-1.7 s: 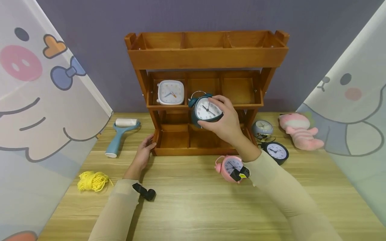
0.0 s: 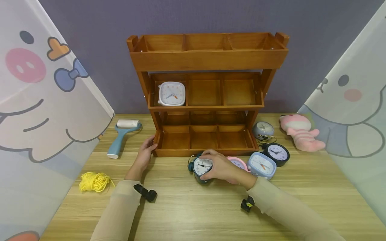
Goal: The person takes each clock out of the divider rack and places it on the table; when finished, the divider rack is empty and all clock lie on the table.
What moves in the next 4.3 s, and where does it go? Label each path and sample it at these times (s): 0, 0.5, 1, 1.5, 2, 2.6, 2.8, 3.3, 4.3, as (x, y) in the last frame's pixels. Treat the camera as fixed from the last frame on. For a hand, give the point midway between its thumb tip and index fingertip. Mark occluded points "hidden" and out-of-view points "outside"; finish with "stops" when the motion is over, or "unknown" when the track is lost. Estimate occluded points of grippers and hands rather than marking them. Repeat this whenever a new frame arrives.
right hand: (199, 171) (201, 171) (202, 171) (203, 171) (201, 163) (180, 119) (175, 107) (168, 98) (162, 94)

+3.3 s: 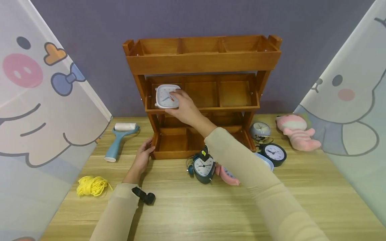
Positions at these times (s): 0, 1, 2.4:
white square alarm clock: (168, 96) (163, 96) (160, 96)
right hand: (165, 100) (158, 97) (154, 95)

